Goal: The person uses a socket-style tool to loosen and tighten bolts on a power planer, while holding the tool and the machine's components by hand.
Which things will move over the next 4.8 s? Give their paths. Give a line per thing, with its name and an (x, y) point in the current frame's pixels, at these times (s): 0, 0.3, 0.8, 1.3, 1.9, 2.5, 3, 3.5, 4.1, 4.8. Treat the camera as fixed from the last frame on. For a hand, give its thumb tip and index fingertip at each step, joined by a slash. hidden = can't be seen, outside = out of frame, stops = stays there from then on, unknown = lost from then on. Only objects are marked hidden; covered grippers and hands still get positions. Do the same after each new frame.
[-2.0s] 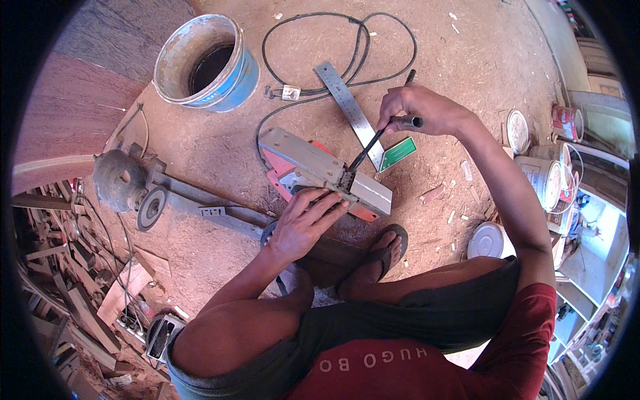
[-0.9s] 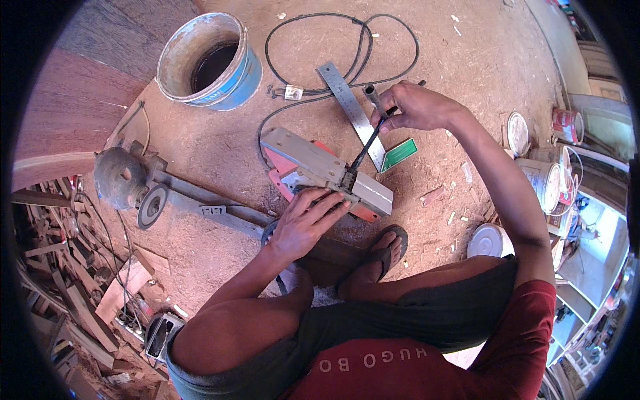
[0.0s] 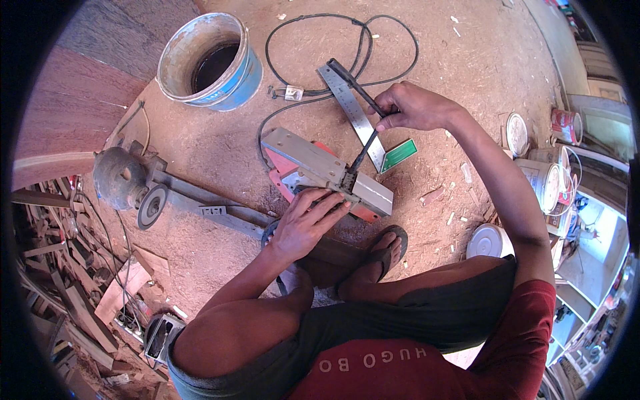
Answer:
left hand: (329, 223)/(346, 203) (329, 221)/(346, 205) (328, 221)/(346, 205) (329, 221)/(347, 204) (333, 209)/(325, 159) (331, 209)/(332, 156) stops
right hand: (380, 131)/(388, 119) (377, 130)/(385, 119) (377, 129)/(395, 116) (376, 126)/(388, 116) (379, 136)/(376, 129) (376, 139)/(375, 131) (384, 144)/(377, 134) (383, 143)/(376, 133) (385, 139)/(378, 129) (389, 129)/(385, 123)

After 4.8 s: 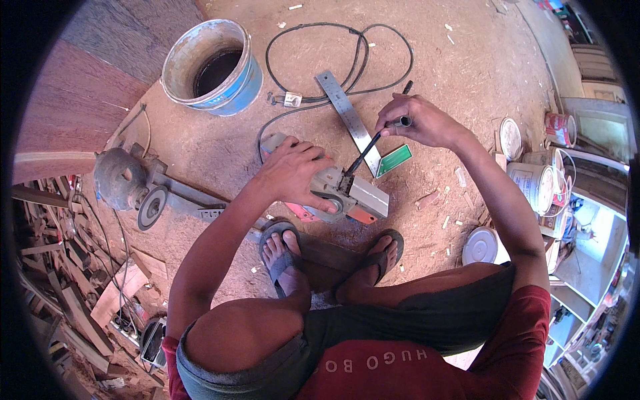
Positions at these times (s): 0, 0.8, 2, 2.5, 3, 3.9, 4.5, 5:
right hand: (384, 134)/(380, 128) (382, 137)/(380, 129) (380, 136)/(375, 125) (381, 137)/(377, 127) (380, 145)/(376, 134) (372, 136)/(375, 128) (363, 129)/(375, 122) (367, 128)/(374, 119)

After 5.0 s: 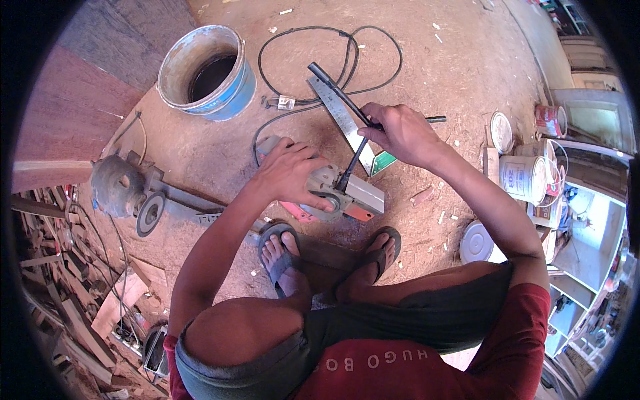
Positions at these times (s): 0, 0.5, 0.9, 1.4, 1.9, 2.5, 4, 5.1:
black Y-shaped socket wrench: (371, 125) (376, 121) (376, 123) (375, 121) (375, 121) (374, 121) (426, 104) (444, 121)
left hand: (323, 211)/(325, 163) (324, 211)/(327, 163) (324, 211)/(327, 163) (324, 211)/(327, 163) (324, 211)/(327, 163) (324, 212)/(327, 162) (272, 116)/(271, 106) (337, 182)/(340, 177)
right hand: (361, 127)/(368, 119) (370, 125)/(371, 114) (369, 128)/(370, 116) (370, 126)/(371, 116) (373, 128)/(372, 116) (368, 126)/(376, 118) (422, 94)/(424, 97) (443, 107)/(445, 109)

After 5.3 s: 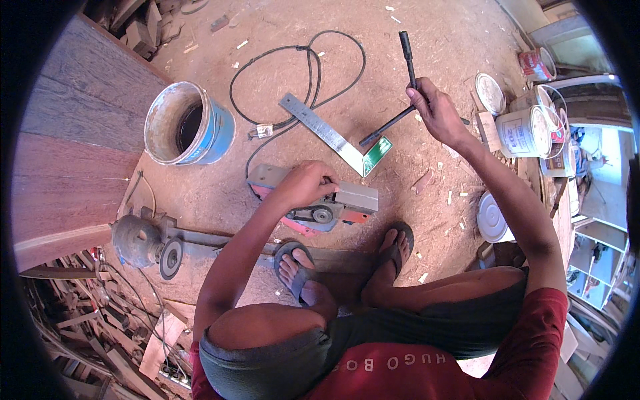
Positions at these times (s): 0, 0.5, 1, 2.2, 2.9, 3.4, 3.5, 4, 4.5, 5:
black Y-shaped socket wrench: (416, 103) (409, 105) (392, 113) (377, 119) stops
right hand: (407, 91)/(412, 91) (401, 94)/(407, 94) (381, 107)/(389, 104) (365, 115)/(372, 111) (367, 114)/(374, 109) stops

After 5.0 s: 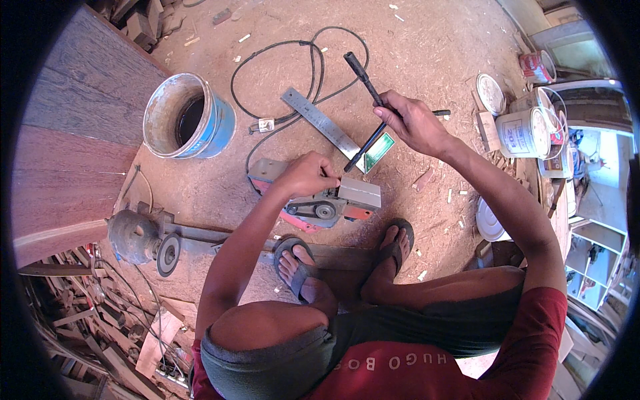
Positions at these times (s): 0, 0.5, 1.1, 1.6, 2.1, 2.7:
black Y-shaped socket wrench: (386, 117) (385, 116) (385, 117) (377, 116) (350, 118) (338, 117)
left hand: (335, 185)/(328, 182) (339, 185)/(333, 178) (334, 184)/(331, 177) (333, 186)/(333, 175) (345, 169)/(344, 163) (337, 167)/(335, 165)
right hand: (375, 112)/(383, 107) (374, 111)/(382, 107) (374, 111)/(382, 108) (366, 111)/(372, 106) (337, 122)/(339, 110) (342, 133)/(349, 125)

